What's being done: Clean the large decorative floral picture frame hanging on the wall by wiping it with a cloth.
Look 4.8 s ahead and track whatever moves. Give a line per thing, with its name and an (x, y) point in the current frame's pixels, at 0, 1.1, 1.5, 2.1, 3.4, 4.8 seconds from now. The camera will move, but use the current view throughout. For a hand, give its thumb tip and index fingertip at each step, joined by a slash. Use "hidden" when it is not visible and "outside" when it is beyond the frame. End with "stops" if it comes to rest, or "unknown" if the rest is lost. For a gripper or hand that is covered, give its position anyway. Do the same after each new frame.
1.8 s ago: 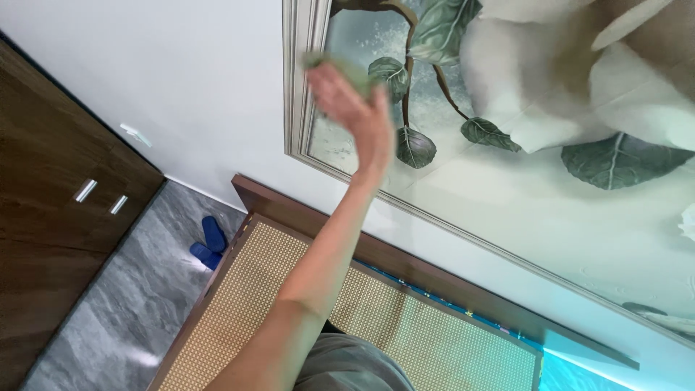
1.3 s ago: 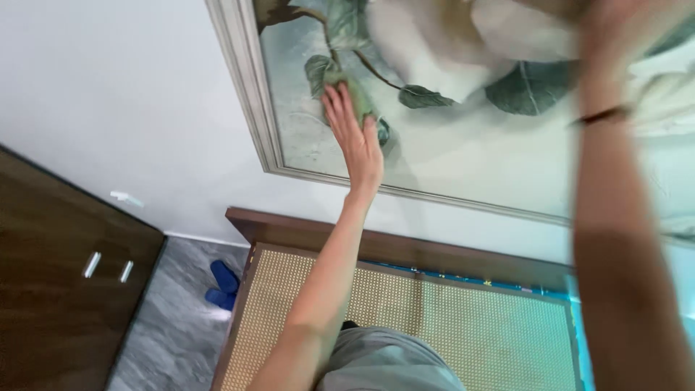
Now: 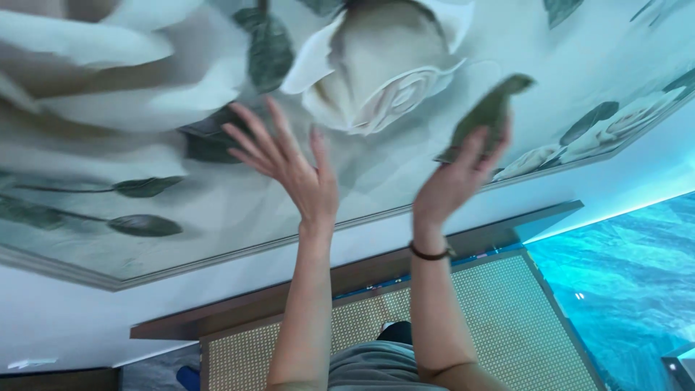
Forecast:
green cleaning cloth: (483, 117) (552, 45) (362, 102) (594, 63) (495, 82) (587, 53)
right hand: (474, 136)/(494, 117) (518, 68)/(565, 42) (338, 133)/(346, 100) (564, 81)/(609, 59) (460, 104)/(498, 73) (551, 72)/(593, 51)

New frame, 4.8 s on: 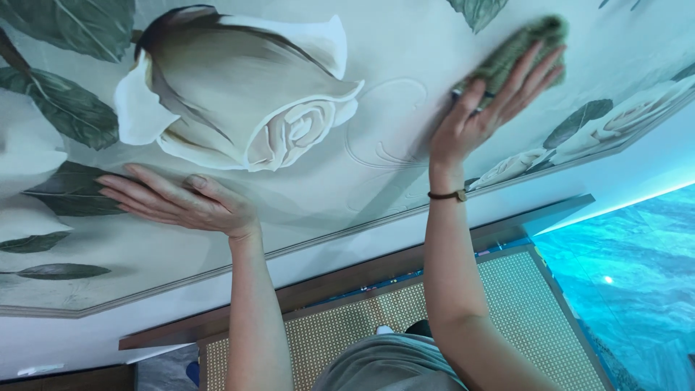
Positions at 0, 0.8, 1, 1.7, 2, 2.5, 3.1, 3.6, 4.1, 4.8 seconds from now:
green cleaning cloth: (513, 61) (431, 135) (432, 137) (431, 137) (427, 132) (407, 125) (370, 150) (378, 183) (421, 122) (397, 171)
left hand: (189, 180)/(128, 168) (195, 183)/(137, 169) (195, 184)/(136, 171) (193, 183)/(134, 170) (191, 185)/(131, 171) (184, 185)/(125, 174) (180, 189)/(117, 180) (181, 189)/(121, 178) (188, 185)/(129, 172) (189, 186)/(130, 173)
right hand: (473, 87)/(521, 57) (410, 153)/(431, 124) (414, 156)/(444, 105) (414, 157)/(427, 112) (414, 156)/(436, 103) (397, 150)/(426, 97) (364, 176)/(346, 135) (369, 198)/(368, 177) (393, 142)/(429, 111) (375, 185)/(407, 170)

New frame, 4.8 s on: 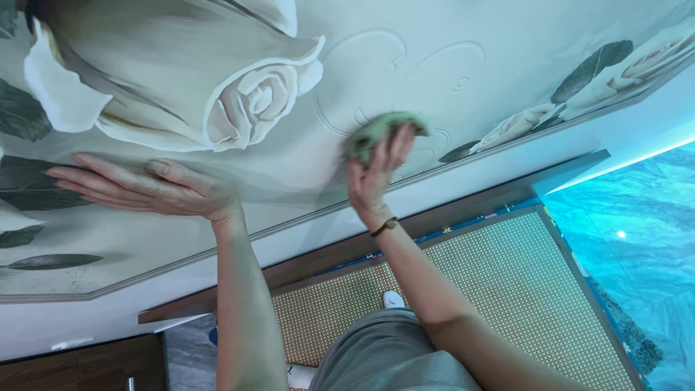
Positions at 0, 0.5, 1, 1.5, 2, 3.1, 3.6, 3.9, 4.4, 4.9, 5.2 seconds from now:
green cleaning cloth: (383, 136) (405, 100) (460, 126) (410, 112) (410, 100) (417, 147) (363, 97) (464, 93) (411, 77) (297, 120) (435, 78)
right hand: (362, 154)/(393, 133) (364, 128)/(400, 87) (440, 130)/(482, 122) (370, 122)/(429, 102) (355, 113)/(434, 90) (394, 156)/(436, 144) (324, 132)/(359, 86) (429, 98)/(484, 80) (377, 102)/(425, 71) (279, 158)/(278, 114) (388, 99)/(442, 67)

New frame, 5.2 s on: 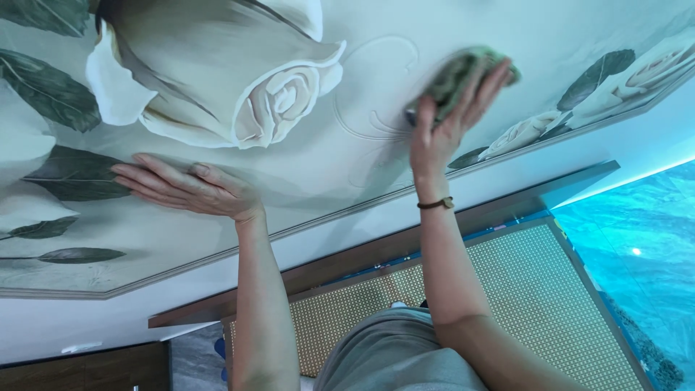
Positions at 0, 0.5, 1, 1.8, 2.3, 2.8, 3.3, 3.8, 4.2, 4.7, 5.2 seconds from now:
green cleaning cloth: (462, 80) (456, 97) (264, 148) (493, 114) (460, 109) (536, 103) (447, 140) (332, 136) (404, 96) (472, 130) (400, 93)
left hand: (193, 169)/(136, 158) (193, 171)/(133, 161) (187, 174)/(134, 162) (187, 163)/(131, 152) (174, 161)/(131, 156) (182, 150)/(143, 147) (178, 151)/(138, 149) (172, 155)/(133, 152) (168, 153)/(128, 152) (170, 153)/(130, 151) (179, 149)/(136, 145)
right hand: (415, 100)/(469, 70) (441, 110)/(489, 94) (261, 186)/(239, 153) (484, 116)/(524, 110) (444, 114)/(487, 101) (526, 103)/(554, 104) (444, 139)/(466, 147) (316, 173)/(313, 134) (371, 116)/(403, 79) (471, 124)/(486, 133) (363, 109)/(405, 75)

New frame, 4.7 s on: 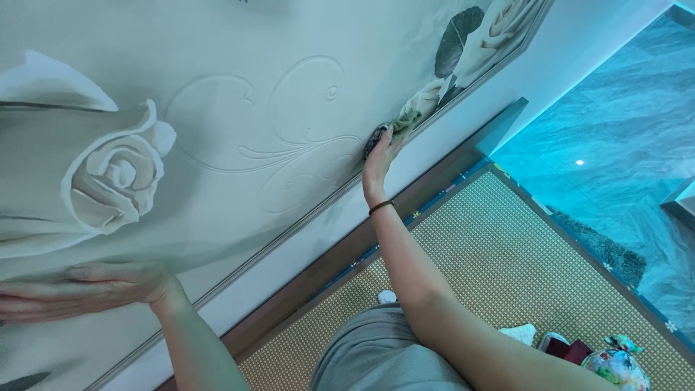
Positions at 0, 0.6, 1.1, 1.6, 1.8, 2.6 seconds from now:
green cleaning cloth: (393, 130) (293, 139) (303, 130) (392, 134) (382, 125) (258, 176)
left hand: (69, 285)/(15, 305) (74, 280)/(17, 299) (75, 279)/(14, 293) (71, 280)/(11, 298) (72, 283)/(14, 301) (62, 292)/outside
right hand: (389, 127)/(409, 127) (262, 167)/(288, 122) (276, 159)/(296, 113) (388, 129)/(412, 124) (375, 126)/(402, 120) (245, 208)/(248, 165)

